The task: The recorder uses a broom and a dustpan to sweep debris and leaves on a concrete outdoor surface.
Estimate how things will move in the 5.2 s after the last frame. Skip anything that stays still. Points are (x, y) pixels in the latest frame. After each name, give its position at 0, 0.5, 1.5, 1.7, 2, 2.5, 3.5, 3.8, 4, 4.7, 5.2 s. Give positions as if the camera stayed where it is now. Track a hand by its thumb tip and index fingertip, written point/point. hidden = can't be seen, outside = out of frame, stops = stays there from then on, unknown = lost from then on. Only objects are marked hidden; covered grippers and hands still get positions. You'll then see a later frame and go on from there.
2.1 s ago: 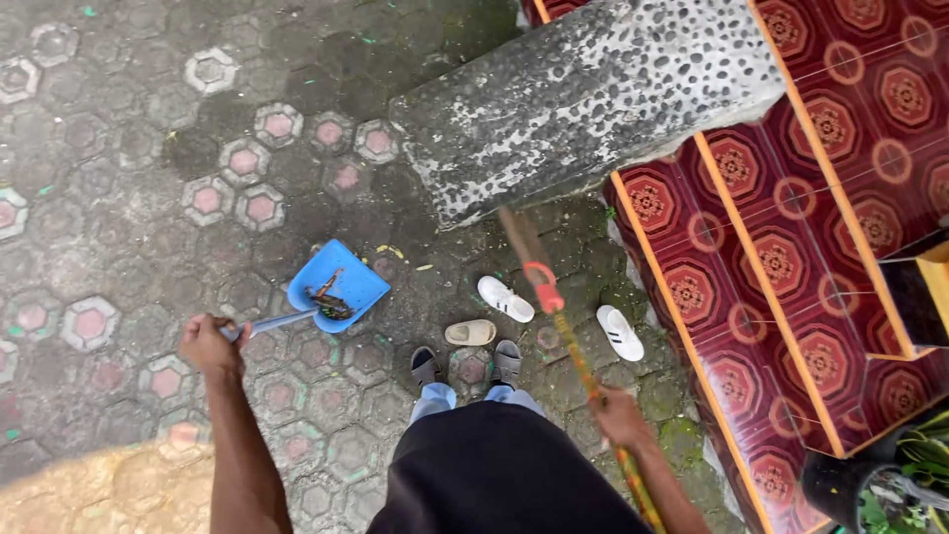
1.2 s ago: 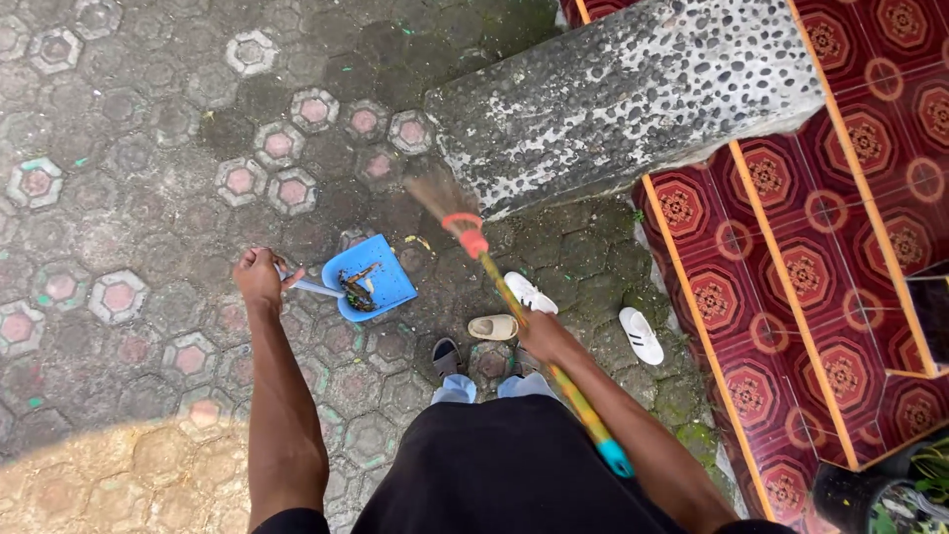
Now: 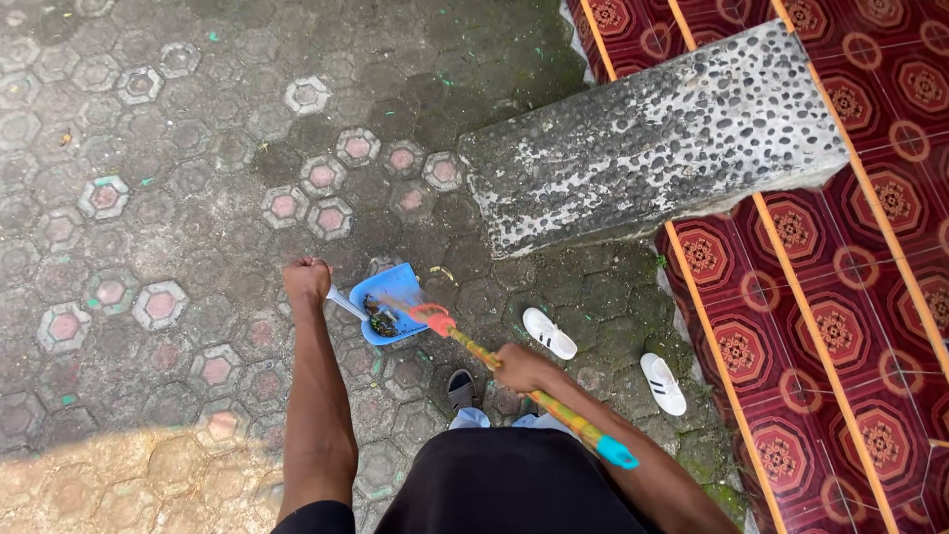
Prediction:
stick broom with yellow-green handle: (483, 356) (482, 286) (504, 240) (511, 238) (507, 195) (459, 251) (449, 265) (418, 300) (432, 265) (438, 163) (422, 70)
blue long-handled dustpan: (385, 306) (388, 308) (383, 303) (382, 296) (374, 284) (356, 293) (327, 303) (330, 312) (324, 314) (307, 281) (306, 148)
left hand: (317, 259)/(324, 265) (329, 268)/(337, 270) (337, 265)/(341, 263) (321, 268)/(326, 268) (282, 294)/(287, 294) (282, 294)/(287, 291) (272, 281)/(285, 280) (265, 303)/(276, 299) (222, 327)/(232, 321) (159, 361)/(163, 353) (112, 235)/(120, 236)
right hand: (500, 373)/(498, 377) (480, 312)/(476, 287) (493, 236)/(496, 235) (498, 235)/(497, 236) (494, 192)/(495, 194) (446, 267)/(462, 254) (444, 272)/(439, 271) (411, 300)/(411, 300) (425, 268)/(421, 268) (422, 160)/(420, 161) (410, 68)/(408, 72)

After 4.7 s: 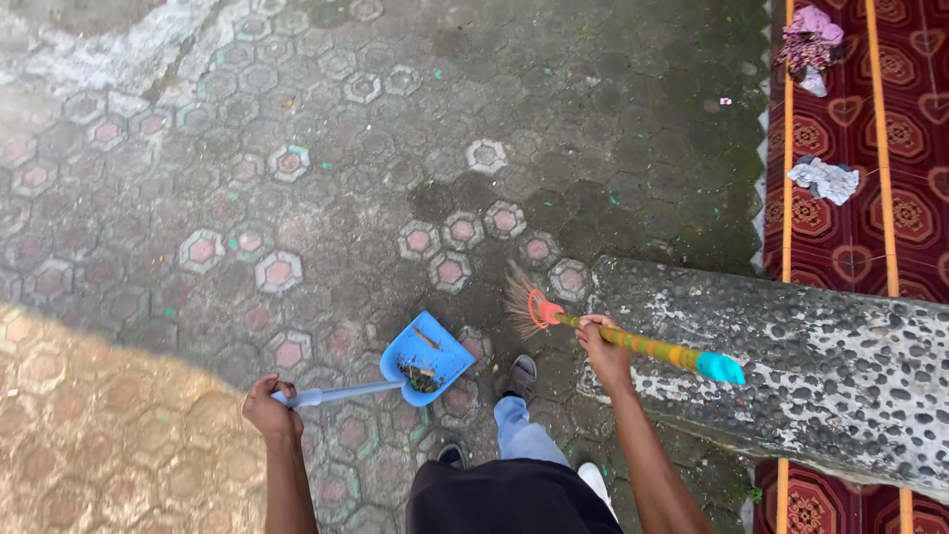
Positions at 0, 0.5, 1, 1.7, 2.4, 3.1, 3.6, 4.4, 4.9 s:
stick broom with yellow-green handle: (601, 332) (629, 240) (694, 182) (799, 180) (786, 96) (823, 64) (767, 3) outside outside
blue long-handled dustpan: (420, 363) (479, 241) (521, 148) (598, 69) outside outside outside outside outside
small white wrapper: (725, 101) (725, 101) (725, 101) (725, 101) (725, 101) (725, 101) (725, 101) outside outside
left hand: (270, 379)/(276, 373) (298, 257)/(303, 260) (391, 147)/(382, 136) (495, 0)/(495, 4) outside outside outside outside outside
right hand: (587, 322)/(583, 319) (618, 233)/(614, 235) (684, 168)/(676, 176) (807, 160)/(798, 169) (793, 83)/(789, 94) (834, 41)/(824, 69) outside outside outside

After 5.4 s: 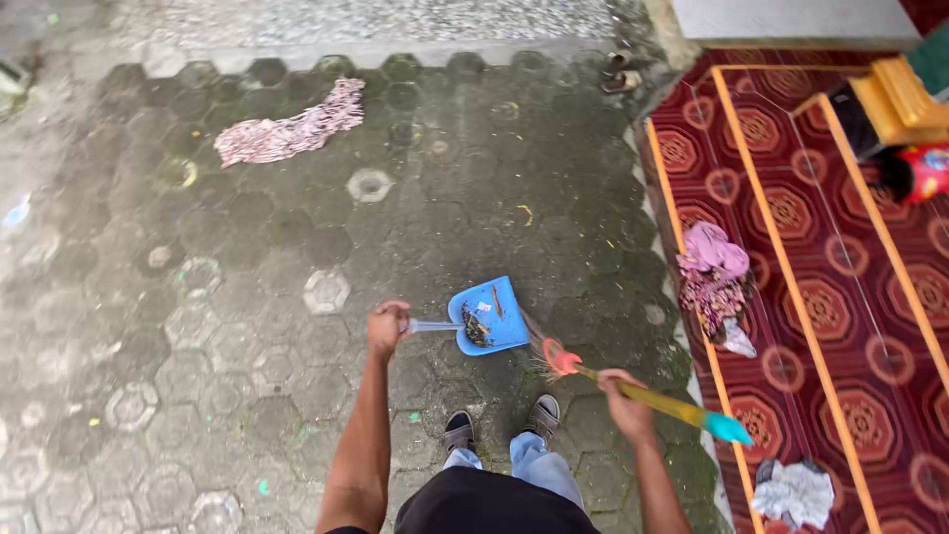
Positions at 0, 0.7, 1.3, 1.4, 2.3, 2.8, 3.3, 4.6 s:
stick broom with yellow-green handle: (618, 386) (542, 369) (435, 452) (402, 459) outside outside outside outside
blue long-handled dustpan: (485, 317) (320, 385) outside outside outside outside outside outside
small white wrapper: (483, 307) (308, 376) outside outside outside outside outside outside
left hand: (398, 307)/(407, 306) (185, 521)/(184, 523) outside outside outside outside outside outside
right hand: (605, 378)/(599, 375) (527, 365)/(523, 366) (453, 439)/(451, 435) (417, 446)/(415, 443) outside outside outside outside

